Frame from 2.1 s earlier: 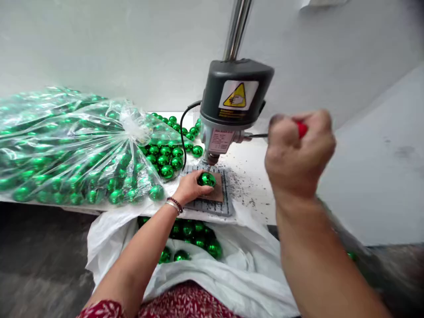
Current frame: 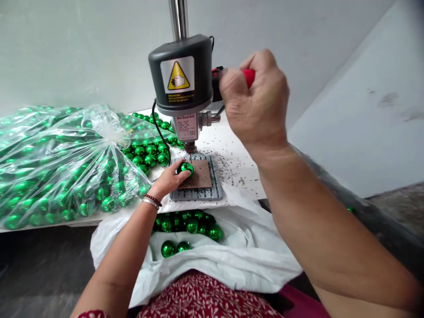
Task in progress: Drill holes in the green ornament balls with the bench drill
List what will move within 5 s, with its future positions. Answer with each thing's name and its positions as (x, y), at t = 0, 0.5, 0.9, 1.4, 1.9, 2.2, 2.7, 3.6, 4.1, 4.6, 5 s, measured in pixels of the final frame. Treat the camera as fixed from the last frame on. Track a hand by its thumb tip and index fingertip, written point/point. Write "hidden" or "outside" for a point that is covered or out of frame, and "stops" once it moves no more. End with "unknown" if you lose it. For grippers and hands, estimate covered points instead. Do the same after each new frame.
drill feed lever with red knob: (246, 79) (237, 48) (238, 48) (239, 48) (246, 75) (246, 113) (240, 139) (247, 73) stops
shiny green ornament ball: (186, 170) (185, 170) (184, 170) (193, 169) (193, 169) (194, 170) (195, 170) (195, 173) (185, 250) hidden hidden
shiny green ornament ball: hidden hidden hidden hidden hidden hidden hidden hidden hidden (162, 156) (174, 171)
left hand: (189, 172)/(186, 161) (189, 173)/(187, 163) (190, 172)/(186, 164) (197, 174)/(192, 161) (199, 176)/(193, 161) (198, 176)/(193, 161) (198, 176)/(194, 163) (197, 182)/(195, 164) (161, 164)/(163, 158) (165, 167)/(160, 153) (171, 168)/(175, 164)
right hand: (225, 68)/(241, 83) (224, 40)/(236, 54) (228, 36)/(239, 51) (229, 38)/(238, 51) (224, 70)/(241, 74) (231, 107)/(239, 115) (225, 131)/(229, 137) (224, 68)/(235, 80) (226, 72)/(235, 78) (224, 76)/(236, 81) (222, 75)/(237, 79)

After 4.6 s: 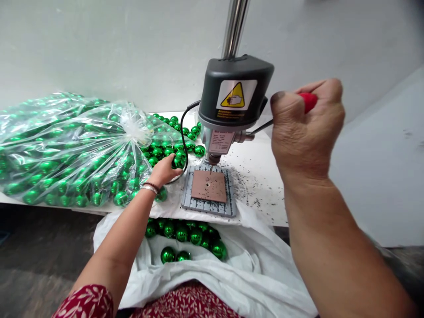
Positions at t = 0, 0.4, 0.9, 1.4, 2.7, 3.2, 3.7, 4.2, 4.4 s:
drill feed lever with red knob: (305, 102) (304, 102) (303, 102) (305, 103) (302, 116) (300, 132) (287, 157) (275, 172) (284, 165)
shiny green ornament ball: (179, 160) (191, 176) (195, 177) (200, 178) (205, 179) (207, 180) stops
left hand: (181, 171)/(177, 156) (191, 175)/(193, 171) (202, 184)/(197, 170) (205, 187)/(206, 170) (214, 186)/(210, 173) (214, 187)/(210, 173) (213, 187)/(208, 171) (213, 187)/(210, 174) (214, 188)/(211, 174)
right hand: (276, 98)/(290, 105) (274, 96)/(292, 103) (273, 95)/(297, 104) (274, 97)/(300, 103) (275, 107)/(295, 114) (281, 123)/(291, 128) (270, 146)/(273, 151) (259, 165)/(260, 168) (268, 149)/(270, 154)

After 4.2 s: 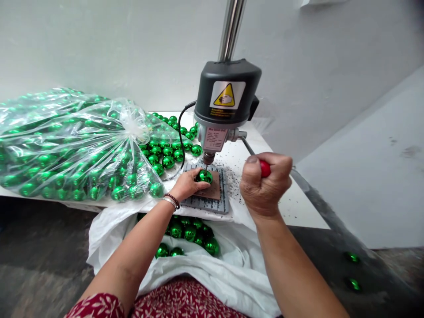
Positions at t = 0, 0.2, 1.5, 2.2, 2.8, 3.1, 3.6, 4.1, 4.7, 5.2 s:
drill feed lever with red knob: (263, 168) (271, 161) (290, 107) (289, 110) (290, 112) (290, 113) (288, 117) (282, 141) (267, 165) (270, 160)
shiny green ornament ball: (204, 178) (206, 179) (187, 249) stops
shiny green ornament ball: hidden hidden (178, 166) (193, 175) (200, 173) (203, 178) stops
left hand: (209, 185)/(206, 172) (209, 185)/(206, 172) (180, 167)/(180, 157) (200, 180)/(196, 170) (206, 177)/(202, 170) (206, 186)/(202, 171) stops
right hand: (249, 162)/(250, 164) (257, 147)/(259, 151) (271, 99)/(278, 107) (265, 103)/(283, 110) (267, 103)/(287, 109) (268, 105)/(286, 112) (268, 109)/(284, 112) (266, 132)/(271, 138) (256, 153)/(257, 158) (257, 147)/(262, 150)

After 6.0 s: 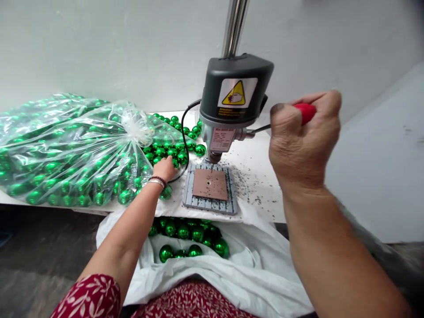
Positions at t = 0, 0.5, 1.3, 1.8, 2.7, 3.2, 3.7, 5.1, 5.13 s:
drill feed lever with red knob: (303, 113) (301, 117) (298, 119) (297, 118) (297, 118) (297, 118) (295, 139) (300, 123) (302, 108)
shiny green ornament ball: (173, 163) (183, 165) (202, 178) (203, 176) (200, 176) (206, 177) (209, 178) stops
left hand: (175, 169)/(172, 160) (181, 161)/(185, 154) (207, 177)/(206, 173) (208, 175)/(206, 168) (207, 178)/(202, 167) (211, 184)/(209, 167) (216, 186)/(211, 168) (216, 188)/(212, 172) (216, 189)/(212, 173)
right hand: (278, 106)/(290, 110) (278, 110)/(288, 114) (278, 107)/(284, 116) (280, 105)/(282, 114) (278, 106)/(285, 114) (276, 107)/(284, 115) (277, 130)/(284, 136) (277, 119)/(281, 128) (277, 112)/(283, 120)

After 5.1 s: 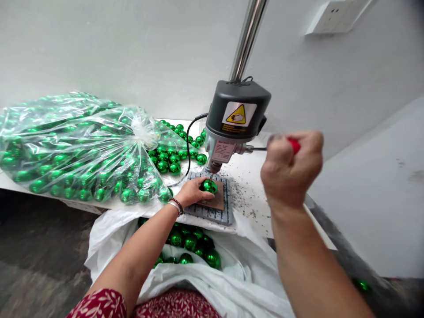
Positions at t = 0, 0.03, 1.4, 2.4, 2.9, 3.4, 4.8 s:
drill feed lever with red knob: (292, 146) (294, 134) (296, 130) (293, 133) (296, 134) (297, 134) (289, 159)
shiny green ornament ball: (209, 187) (209, 188) (202, 269) stops
shiny green ornament ball: hidden hidden (183, 177) (204, 185) (204, 184) (203, 182) (209, 187)
left hand: (213, 197)/(211, 182) (213, 198)/(211, 182) (184, 173)/(186, 166) (209, 188)/(206, 180) (210, 189)/(205, 176) (209, 186)/(204, 177) (214, 196)/(210, 179)
right hand: (273, 140)/(276, 148) (273, 134)/(278, 142) (274, 124)/(286, 127) (271, 125)/(287, 130) (273, 126)/(291, 131) (274, 126)/(294, 132) (272, 149)/(277, 155)

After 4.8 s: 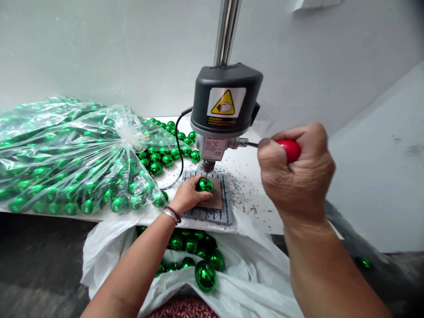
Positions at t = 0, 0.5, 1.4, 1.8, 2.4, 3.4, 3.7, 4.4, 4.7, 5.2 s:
drill feed lever with red knob: (288, 151) (285, 167) (292, 128) (294, 121) (287, 122) (280, 128) (282, 127) (284, 130) (283, 129) (288, 129)
shiny green ornament ball: (205, 186) (205, 188) (203, 188) (190, 220) hidden hidden hidden hidden hidden hidden
shiny green ornament ball: (160, 199) (160, 199) (160, 199) (160, 199) (160, 199) (154, 204) (165, 194) (190, 191) (194, 187) (197, 183)
left hand: (210, 196)/(205, 177) (210, 196)/(208, 180) (209, 197)/(207, 184) (193, 235)/(196, 208) (207, 297)/(216, 272) (156, 208)/(160, 196) (170, 195)/(170, 180) (195, 195)/(190, 181) (198, 187)/(194, 180) (200, 186)/(196, 176)
right hand: (267, 141)/(273, 148) (263, 159)/(266, 162) (267, 123)/(270, 131) (269, 116)/(279, 121) (265, 118)/(275, 120) (256, 126)/(273, 125) (261, 123)/(274, 124) (265, 118)/(271, 123) (269, 117)/(270, 124) (270, 116)/(273, 123)

